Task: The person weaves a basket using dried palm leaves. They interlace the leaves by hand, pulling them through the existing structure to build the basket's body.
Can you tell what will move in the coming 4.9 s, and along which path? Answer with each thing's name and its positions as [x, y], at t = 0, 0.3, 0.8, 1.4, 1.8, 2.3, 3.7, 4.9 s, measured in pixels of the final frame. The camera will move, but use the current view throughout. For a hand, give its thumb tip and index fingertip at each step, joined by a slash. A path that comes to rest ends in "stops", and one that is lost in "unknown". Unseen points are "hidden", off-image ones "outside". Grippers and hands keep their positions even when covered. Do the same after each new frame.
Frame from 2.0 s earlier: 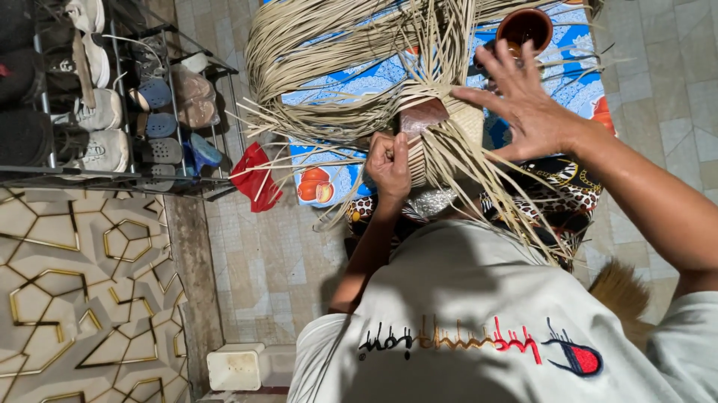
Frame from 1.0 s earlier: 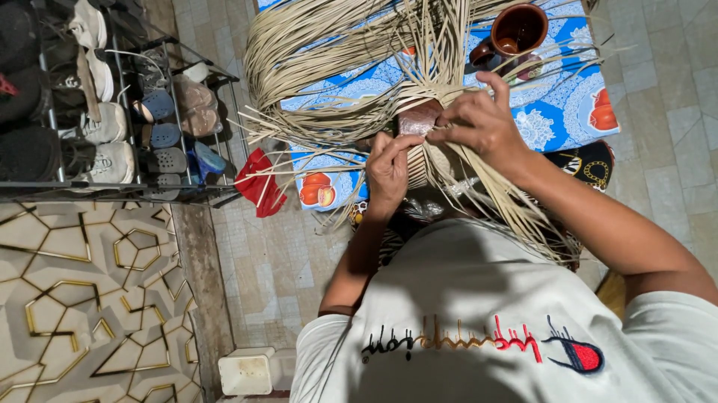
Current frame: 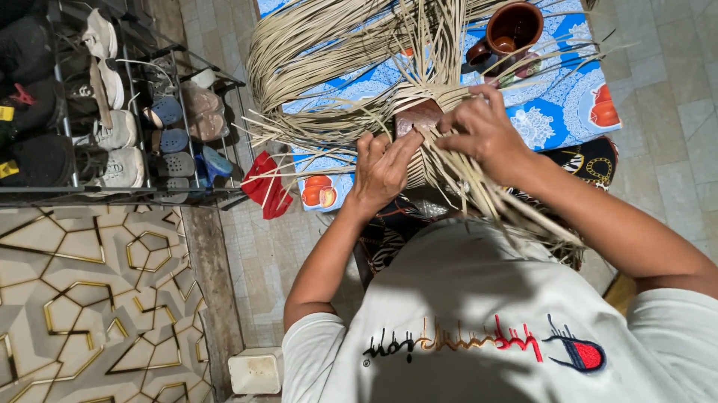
left hand: [399, 148]/[421, 135] [401, 147]/[423, 133] [395, 146]/[414, 138] [406, 145]/[425, 132] [406, 145]/[427, 130] [406, 140]/[421, 130] [413, 144]/[435, 126] [412, 155]/[429, 130]
right hand: [441, 149]/[444, 143] [421, 125]/[427, 111] [445, 139]/[437, 137] [431, 117]/[430, 109] [440, 125]/[444, 124] [444, 123]/[442, 121] [399, 44]/[392, 30] [427, 116]/[429, 114]

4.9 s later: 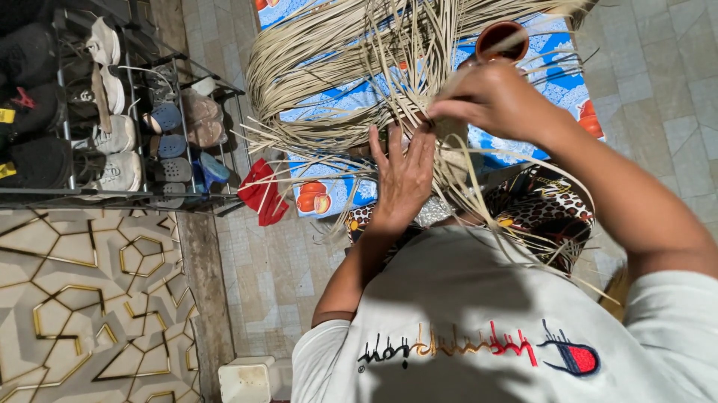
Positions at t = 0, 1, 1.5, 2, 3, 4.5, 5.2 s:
partly woven palm leaf basket: [429, 143] [421, 146] [413, 145] [413, 145] [416, 141] [417, 135] [414, 134]
left hand: [413, 157]/[429, 132] [393, 143]/[389, 136] [330, 160]/[330, 161] [373, 150]/[372, 147] [400, 137]/[389, 119] [400, 130]/[374, 112] [401, 124]/[367, 112]
right hand: [429, 116]/[430, 115] [439, 154]/[426, 124] [433, 153]/[418, 130] [419, 150]/[416, 117] [402, 122]/[404, 121] [373, 95]/[376, 97] [415, 158]/[424, 152]

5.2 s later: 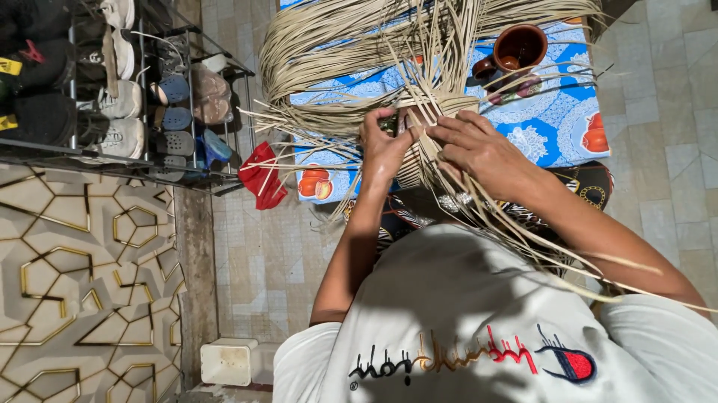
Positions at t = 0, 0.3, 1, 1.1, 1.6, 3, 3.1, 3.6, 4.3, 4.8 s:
left hand: [425, 130]/[390, 114] [409, 133]/[383, 132] [439, 161]/[430, 134] [440, 161]/[431, 135] [442, 164]/[435, 140] [444, 166]/[444, 139] [444, 168]/[444, 137] [447, 164]/[444, 136] [445, 168]/[441, 138] [444, 162]/[449, 133]
right hand: [437, 165]/[446, 160] [439, 166]/[446, 157] [466, 169]/[452, 138] [464, 158]/[449, 126] [434, 121]/[437, 119] [461, 141]/[457, 134] [457, 115]/[452, 125] [420, 87]/[428, 93] [472, 163]/[468, 167] [422, 66]/[409, 85]

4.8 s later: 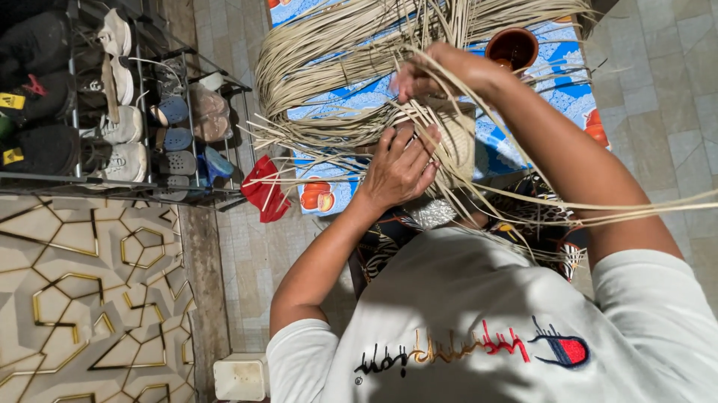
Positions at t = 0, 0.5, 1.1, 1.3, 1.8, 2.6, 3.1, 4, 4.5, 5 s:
left hand: [435, 162]/[437, 134] [439, 160]/[435, 133] [435, 159]/[436, 136] [435, 165]/[437, 138] [428, 159]/[430, 140] [436, 165]/[447, 140] stops
right hand: [406, 71]/[395, 90] [427, 102]/[434, 108] [417, 157]/[393, 140] [471, 125]/[447, 114] [366, 115]/[371, 46] [495, 104]/[488, 124] [508, 99]/[503, 107] [476, 105]/[469, 102] [583, 35]/[577, 34] [498, 96]/[492, 106]

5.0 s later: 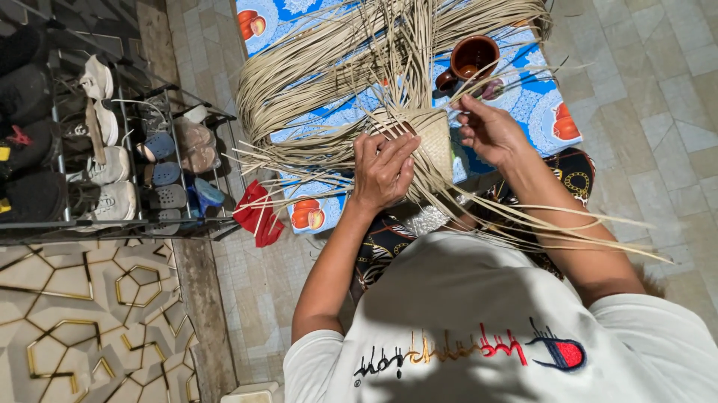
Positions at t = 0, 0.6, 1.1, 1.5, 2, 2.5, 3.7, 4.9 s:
partly woven palm leaf basket: [414, 150] [412, 150] [405, 151] [397, 152] [400, 158] [402, 157] [402, 155] [409, 155]
left hand: [410, 158]/[418, 139] [419, 183]/[413, 184] [374, 147]/[374, 138] [362, 156]/[357, 163] [360, 155]/[364, 170] [363, 155]/[366, 169] [365, 154]/[367, 169] [377, 151]/[395, 147]
right hand: [462, 97]/[458, 106] [404, 127]/[386, 122] [437, 138]/[421, 125] [426, 165]/[403, 133] [390, 141]/[391, 142] [352, 99]/[397, 110] [406, 158]/[372, 116] [384, 130]/[390, 126]

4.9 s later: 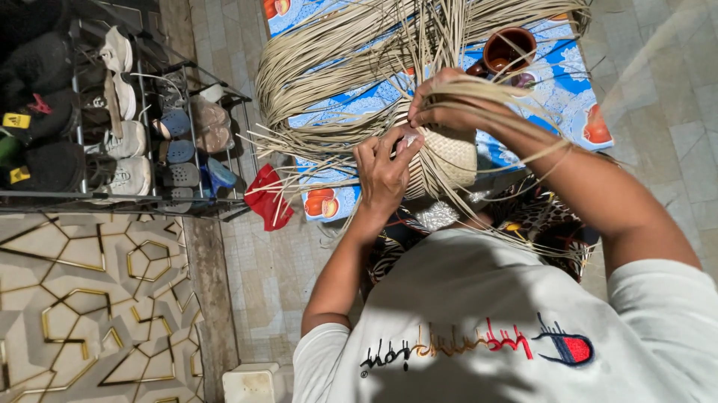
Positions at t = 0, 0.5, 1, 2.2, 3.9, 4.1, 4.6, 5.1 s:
partly woven palm leaf basket: [438, 150] [436, 155] [436, 156] [437, 156] [436, 152] [438, 154] [439, 156] [434, 166]
left hand: [404, 144]/[423, 141] [407, 146]/[422, 146] [408, 154]/[420, 148] [409, 150]/[432, 139] [407, 148]/[437, 136] [410, 144]/[438, 133] [407, 149]/[439, 134] [397, 147]/[395, 123]
right hand: [413, 122]/[419, 118] [441, 158]/[440, 156] [437, 153]/[430, 142] [417, 116]/[420, 120] [576, 40]/[545, 41] [473, 120]/[468, 106] [445, 94]/[451, 103] [354, 171]/[352, 165]

